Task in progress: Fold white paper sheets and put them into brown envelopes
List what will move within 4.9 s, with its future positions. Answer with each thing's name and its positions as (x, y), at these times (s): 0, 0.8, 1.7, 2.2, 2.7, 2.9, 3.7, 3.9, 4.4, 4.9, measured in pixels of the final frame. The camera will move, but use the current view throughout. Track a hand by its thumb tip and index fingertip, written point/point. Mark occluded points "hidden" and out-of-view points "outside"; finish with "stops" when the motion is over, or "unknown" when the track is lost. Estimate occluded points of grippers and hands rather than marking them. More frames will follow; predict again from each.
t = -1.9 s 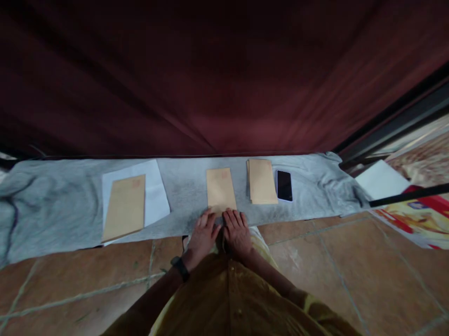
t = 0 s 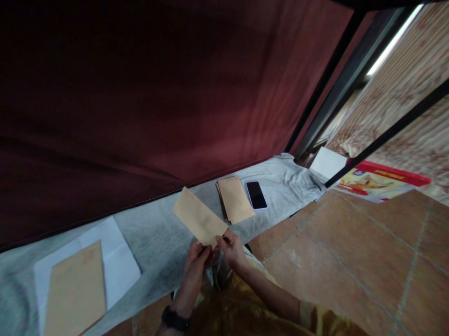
brown envelope: (201, 217) (235, 198) (234, 199) (234, 199) (234, 200) (234, 200) (231, 194) (231, 194) (230, 193) (231, 196)
left hand: (213, 247)/(209, 240) (232, 214)/(229, 211) (233, 220)/(229, 214) (233, 219)/(232, 212) (232, 218)/(230, 210) (232, 218)/(229, 209) (231, 217)/(228, 206) (231, 218)/(229, 206) (232, 219)/(230, 208) (235, 230)/(236, 217)
right hand: (216, 237)/(213, 236) (250, 211)/(249, 208) (252, 213)/(250, 209) (251, 212)/(250, 208) (252, 214)/(251, 209) (252, 214)/(252, 209) (233, 203)/(233, 194) (233, 204)/(232, 195) stops

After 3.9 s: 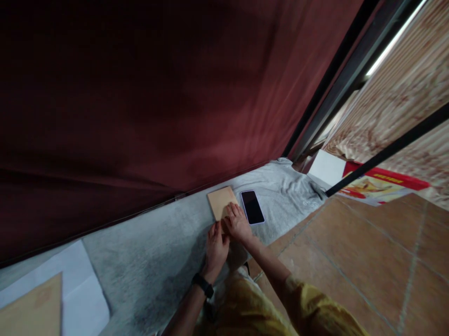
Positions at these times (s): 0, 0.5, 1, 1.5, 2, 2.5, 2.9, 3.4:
brown envelope: (224, 207) (224, 205) (224, 210) (220, 213) (220, 214) (223, 214) (229, 214) (229, 215)
left hand: (225, 236)/(222, 222) (225, 237)/(223, 223) (229, 250)/(230, 235) (225, 249)/(230, 236) (228, 244)/(231, 234) stops
right hand: (226, 219)/(226, 207) (225, 221)/(226, 209) (226, 222)/(226, 210) (225, 216)/(221, 205) (226, 215)/(222, 206) (228, 214)/(222, 207) (256, 240)/(249, 235) (254, 241)/(248, 229)

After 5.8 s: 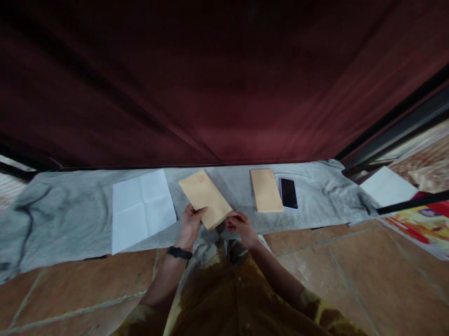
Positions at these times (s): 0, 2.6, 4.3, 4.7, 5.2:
stack of brown envelopes: (206, 199) (114, 215) stops
white paper sheet: (142, 207) (215, 208) (217, 185) (206, 164) (213, 215)
right hand: (229, 216)/(230, 218) (239, 216)/(238, 217) (236, 180)/(235, 179) (235, 175)/(234, 173) (237, 226)/(232, 218)

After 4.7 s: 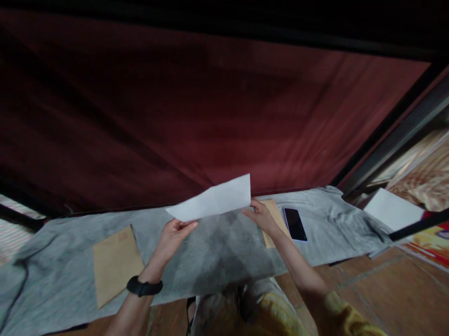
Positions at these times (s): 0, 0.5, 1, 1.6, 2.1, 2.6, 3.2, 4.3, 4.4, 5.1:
white paper sheet: (214, 200) (221, 253) (222, 256) (216, 238) (216, 235) (218, 237) (217, 238) (218, 235) stops
left hand: (198, 222)/(195, 219) (196, 273)/(206, 262) (196, 285)/(209, 268) (198, 260)/(199, 263) (197, 251)/(192, 242) (197, 252)/(198, 248) (195, 255)/(197, 247) (217, 264)/(213, 246) (216, 266)/(209, 247) (216, 258)/(218, 240)
right hand: (243, 209)/(241, 207) (248, 265)/(242, 256) (246, 270)/(240, 250) (240, 238)/(240, 243) (240, 238)/(240, 233) (242, 240)/(241, 234) (240, 241)/(241, 235) (224, 251)/(226, 235) (228, 250)/(230, 234) (218, 247)/(217, 233)

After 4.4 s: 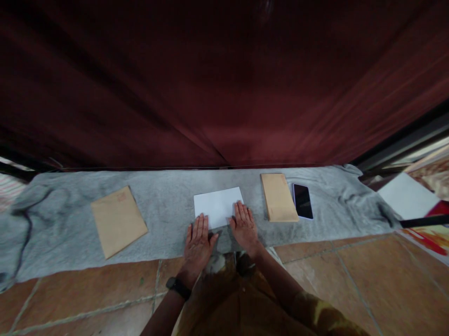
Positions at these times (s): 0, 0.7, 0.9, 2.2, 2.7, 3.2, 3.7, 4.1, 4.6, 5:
white paper sheet: (219, 206) (219, 204) (219, 204) (218, 208) (235, 204) (234, 215) (226, 220) (224, 214) (223, 212) (223, 209)
left hand: (216, 234)/(209, 217) (216, 228)/(219, 211) (213, 227)/(214, 213) (218, 227)/(216, 212) (210, 219)/(209, 204) (219, 244)/(229, 229) (217, 249)/(224, 239) (210, 239)/(214, 236) (208, 221)/(208, 222) (207, 214)/(205, 214)
right hand: (229, 221)/(232, 206) (220, 218)/(219, 204) (215, 219)/(215, 207) (238, 199)/(240, 191) (248, 209)/(246, 209) (239, 237)/(239, 239) (253, 245)/(248, 232) (243, 230)/(243, 230) (240, 214)/(240, 218) (238, 207)/(238, 211)

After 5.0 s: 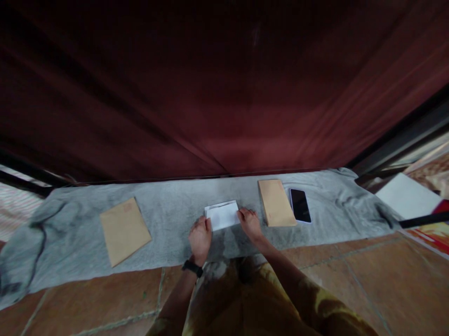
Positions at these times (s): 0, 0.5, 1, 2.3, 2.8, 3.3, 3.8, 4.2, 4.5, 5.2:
white paper sheet: (222, 216) (222, 215) (222, 215) (222, 215) (223, 213) (222, 212) (220, 215) (220, 215) (219, 215) (226, 229)
left hand: (207, 220)/(205, 221) (207, 217)/(204, 219) (207, 216)/(204, 219) (209, 218)/(210, 213) (222, 223)/(217, 211) (218, 226)/(217, 212) (215, 227)/(209, 214) (209, 226)/(205, 216) (209, 221)/(207, 218) (215, 229)/(211, 230)
right hand: (237, 213)/(237, 217) (236, 210)/(239, 215) (237, 209)/(237, 213) (236, 210)/(238, 209) (238, 210)/(240, 209) (218, 219)/(219, 209) (227, 218)/(230, 205) (227, 218)/(230, 206) (227, 218)/(229, 205) (224, 219)/(221, 210)

